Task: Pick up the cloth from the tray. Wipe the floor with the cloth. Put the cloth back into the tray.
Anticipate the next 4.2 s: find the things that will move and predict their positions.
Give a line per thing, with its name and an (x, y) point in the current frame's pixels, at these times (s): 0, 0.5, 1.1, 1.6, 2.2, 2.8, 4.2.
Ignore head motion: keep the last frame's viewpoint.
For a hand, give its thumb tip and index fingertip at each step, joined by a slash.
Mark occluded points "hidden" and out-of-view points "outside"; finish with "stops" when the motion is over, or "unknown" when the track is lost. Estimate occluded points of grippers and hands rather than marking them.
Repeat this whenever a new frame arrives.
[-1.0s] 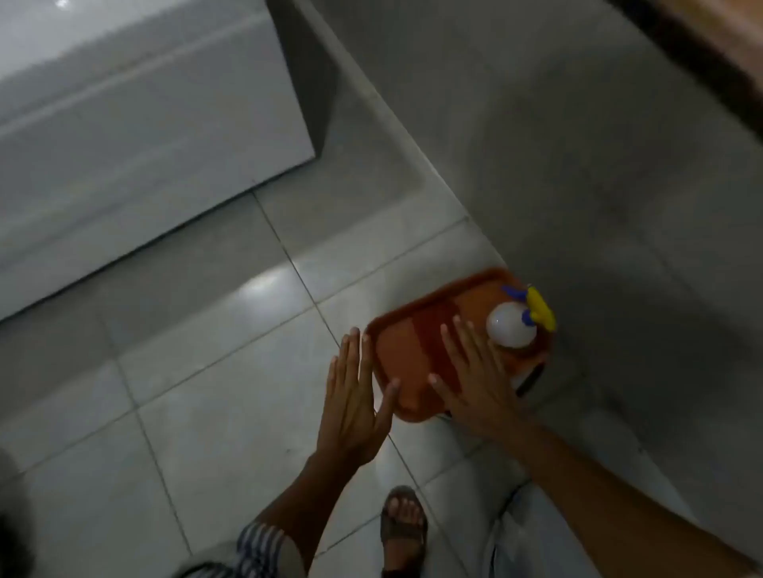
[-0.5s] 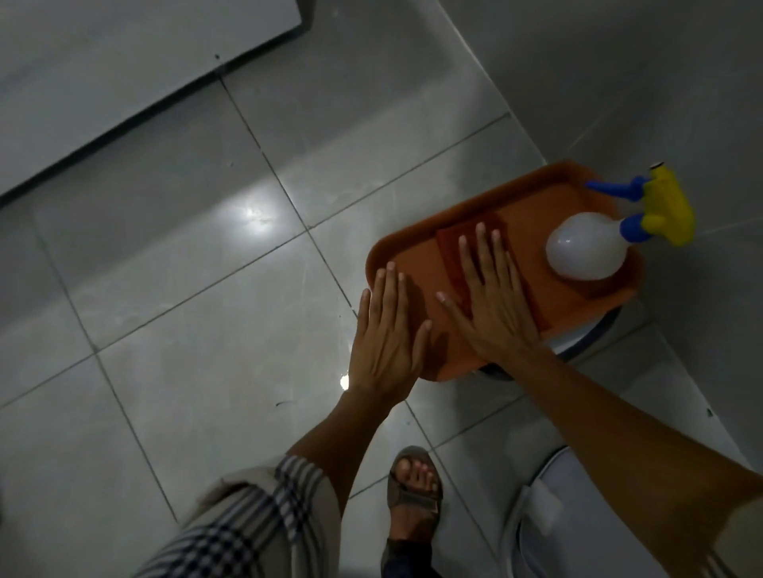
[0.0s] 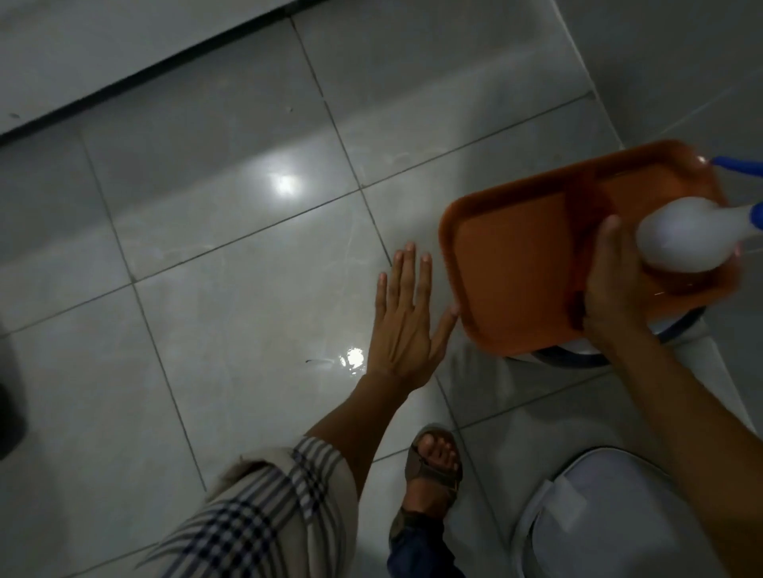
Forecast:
red folded cloth: (593, 253) (399, 329) (323, 352) (348, 353) (352, 386) (343, 409) (434, 360)
left hand: (451, 306)/(419, 255) (280, 376)/(248, 345) (259, 398)/(244, 373) (260, 398)/(246, 373) (262, 397)/(244, 372) (249, 383)/(235, 358) (265, 342)/(241, 316)
right hand: (613, 216)/(593, 217) (426, 307)/(404, 296) (308, 359)/(317, 330) (332, 353)/(345, 326) (339, 388)/(347, 361) (332, 418)/(332, 389) (472, 334)/(430, 315)

